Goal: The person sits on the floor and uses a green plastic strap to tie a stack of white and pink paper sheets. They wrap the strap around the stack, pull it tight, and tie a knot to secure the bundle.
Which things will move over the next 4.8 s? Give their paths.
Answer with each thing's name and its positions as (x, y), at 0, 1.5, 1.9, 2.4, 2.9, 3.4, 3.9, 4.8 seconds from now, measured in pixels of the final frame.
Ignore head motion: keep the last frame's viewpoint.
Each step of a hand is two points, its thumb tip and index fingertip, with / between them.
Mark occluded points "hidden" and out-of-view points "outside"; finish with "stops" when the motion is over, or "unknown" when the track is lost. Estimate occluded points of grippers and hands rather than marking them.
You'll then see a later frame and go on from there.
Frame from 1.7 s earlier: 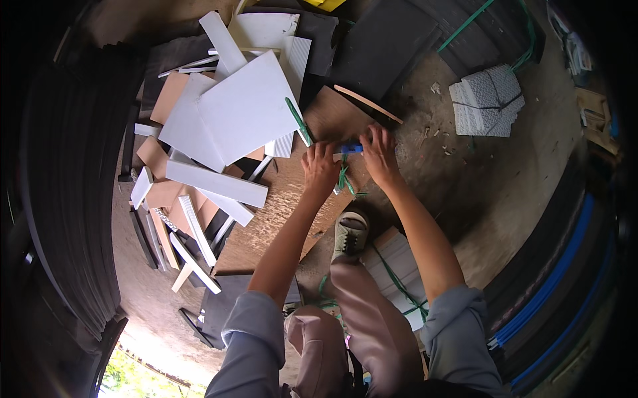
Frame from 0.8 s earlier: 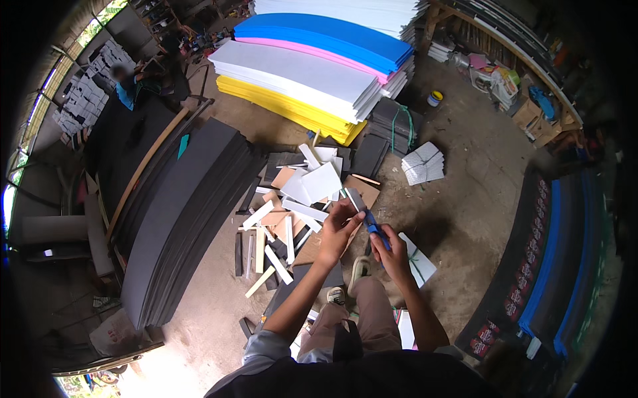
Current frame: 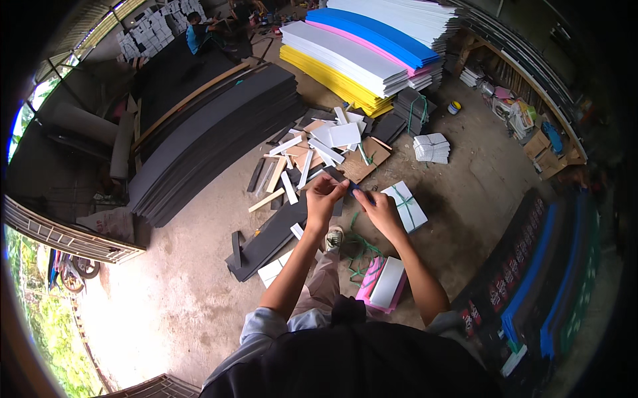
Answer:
blue utility knife: (354, 188) (299, 259) (290, 271) (300, 272) (290, 276) (289, 266) (272, 240) (265, 250)
tied bundle of white sheets: (279, 271) (279, 271) (279, 271) (279, 271) (279, 271) (279, 271) (279, 271) (291, 263)
short green strap offcut: hidden (277, 302) (290, 282) (290, 288) (285, 289) (259, 285) (223, 246) (244, 255)
left hand: (347, 184)/(339, 184) (284, 277)/(280, 273) (288, 270)/(290, 271) (281, 274)/(283, 277) (280, 276)/(282, 280) (251, 263)/(250, 263) (224, 257)/(224, 254) (270, 280)/(262, 278)
right hand: (357, 194)/(365, 208) (300, 265)/(304, 259) (290, 277)/(291, 275) (297, 274)/(301, 272) (295, 281)/(294, 276) (292, 271)/(294, 266) (272, 243)/(273, 240) (306, 251)/(315, 245)

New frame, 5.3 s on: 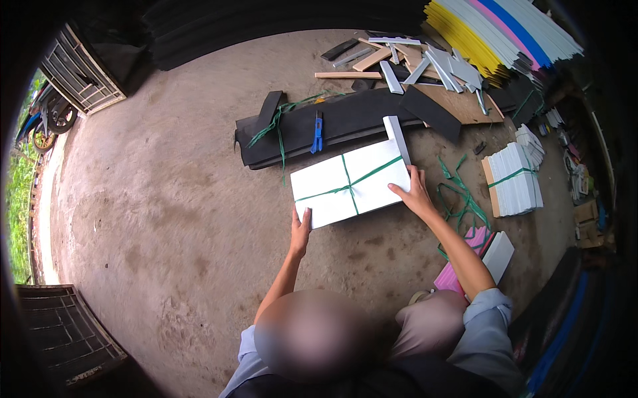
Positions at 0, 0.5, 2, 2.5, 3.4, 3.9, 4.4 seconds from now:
tied bundle of white sheets: (350, 184) (460, 190) (541, 172) stops
long green plastic strap: (459, 204) (459, 204) (459, 204) (467, 207) (419, 219) (424, 225) (377, 228)
left hand: (308, 209)/(300, 201) (406, 188)/(386, 167) (438, 235)/(440, 226) (399, 228)/(401, 222) (359, 219)/(348, 204) (392, 197)/(401, 204) (293, 200)/(298, 210)
right hand: (392, 187)/(407, 169) (495, 216)/(493, 196) (468, 223)/(471, 219) (446, 201)/(447, 205) (437, 189)/(429, 187) (452, 183)/(446, 185) (455, 201)/(463, 192)

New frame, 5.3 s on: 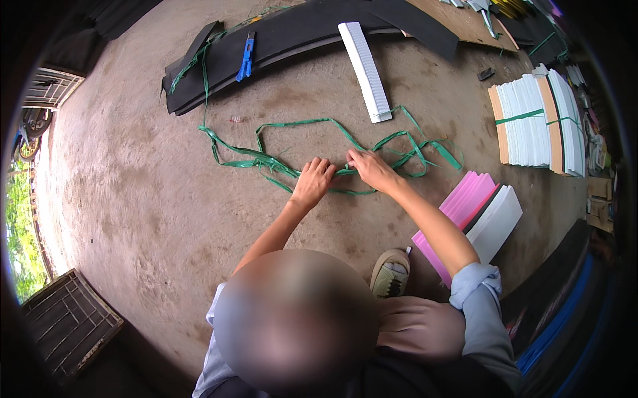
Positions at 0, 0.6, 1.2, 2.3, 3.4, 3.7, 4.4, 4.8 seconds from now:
long green plastic strap: (309, 159) (292, 160) (291, 161) (264, 158) (270, 166) (270, 168) (298, 171) (305, 183)
left hand: (339, 181)/(334, 171) (192, 164)/(205, 169) (320, 164)/(313, 162) (260, 141)/(260, 143) (319, 135)/(321, 125) (321, 142)/(331, 138) (325, 142)/(325, 146) (323, 141)/(329, 163)
right hand: (352, 166)/(350, 160) (477, 129)/(472, 128) (349, 175)/(352, 161) (405, 121)/(414, 121) (350, 149)/(351, 136) (359, 143)/(359, 142) (373, 128)/(371, 129) (362, 132)/(359, 128)

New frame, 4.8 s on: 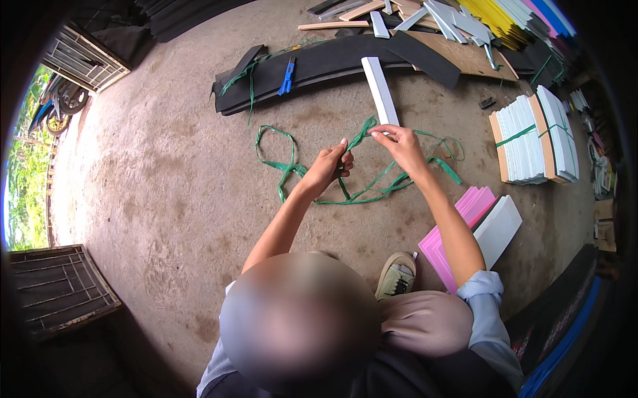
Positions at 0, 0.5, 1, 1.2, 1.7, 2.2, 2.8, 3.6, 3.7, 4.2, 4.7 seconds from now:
long green plastic strap: (329, 169) (318, 162) (298, 169) (308, 162) (311, 167) (301, 155) (287, 156) (298, 150) (298, 149) (292, 159) (254, 169)
left hand: (345, 138)/(349, 157) (269, 134)/(276, 135) (260, 165)/(239, 166) (311, 163)/(303, 148) (355, 170)/(348, 168) (222, 157)/(229, 163) (323, 154)/(324, 140) (351, 143)/(349, 144) (350, 143)/(347, 143) (222, 164)/(220, 167) (325, 157)/(329, 141)
right hand: (375, 134)/(374, 133) (412, 131)/(414, 129) (448, 159)/(454, 153) (401, 156)/(404, 141) (366, 171)/(372, 165) (465, 142)/(463, 147) (386, 149)/(387, 136) (358, 144)/(362, 136) (358, 145)/(363, 139) (474, 156)/(476, 159) (388, 151)/(390, 136)

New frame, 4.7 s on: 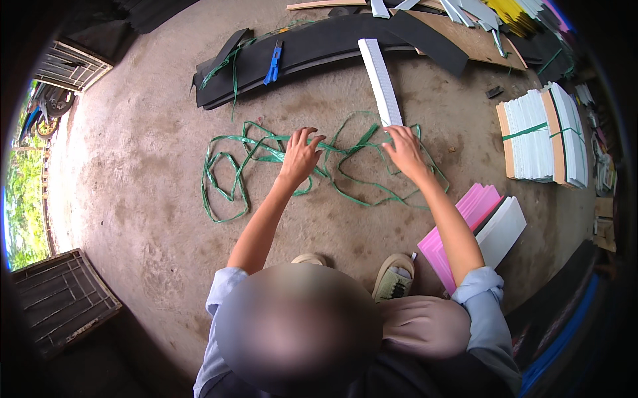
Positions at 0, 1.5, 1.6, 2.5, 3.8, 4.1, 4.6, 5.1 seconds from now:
thin green strap strand: (384, 174) (372, 150) (367, 146) (398, 163) (450, 114) (417, 151) (451, 161) (451, 161)
stack of white, black and red sheets: (496, 233) (496, 233) (496, 233) (496, 233) (496, 233) (496, 233) (490, 243) (482, 245)
left hand: (318, 152)/(322, 135) (278, 153)/(274, 158) (260, 149)/(256, 154) (358, 134)/(344, 128) (302, 131)/(296, 134) (295, 165)/(284, 148) (472, 166)/(470, 151) (484, 243)/(466, 218)
right hand: (388, 144)/(390, 128) (401, 149)/(400, 154) (416, 143)/(414, 150) (387, 123)/(381, 119) (529, 113)/(530, 117) (464, 153)/(470, 151) (525, 209)/(535, 203) (495, 238)/(512, 235)

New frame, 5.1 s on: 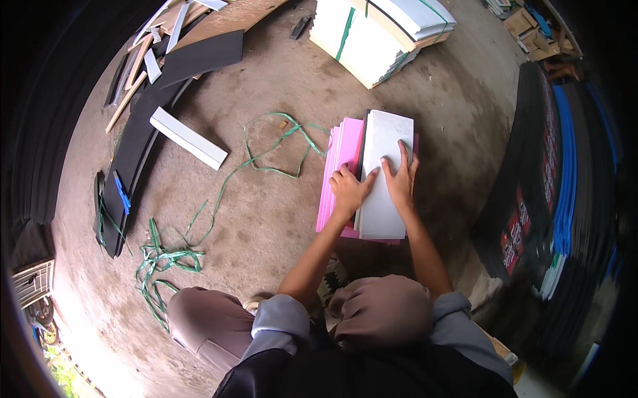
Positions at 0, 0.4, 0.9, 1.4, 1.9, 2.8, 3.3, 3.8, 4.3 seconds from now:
thin green strap strand: (274, 144) (274, 144) (274, 144) (274, 144) (274, 144) (274, 144) (274, 144) (252, 144) (222, 175)
stack of white, black and red sheets: (384, 174) (307, 152) (223, 218) (189, 216) (203, 214) (215, 207) (227, 206) (218, 212) (220, 212)
left hand: (378, 176)/(344, 167) (318, 169)/(275, 160) (226, 222)/(199, 224) (207, 221)/(175, 226) (212, 248)/(174, 231) (174, 251)/(165, 254) (194, 258)/(186, 255) (231, 227)/(199, 222) (233, 225)/(199, 221)
right hand: (384, 162)/(403, 143) (319, 141)/(335, 113) (229, 196)/(232, 197) (216, 200)/(203, 191) (229, 222)/(208, 166) (212, 197)/(216, 170) (223, 198)/(230, 167) (243, 167)/(240, 159) (242, 187)/(249, 185)

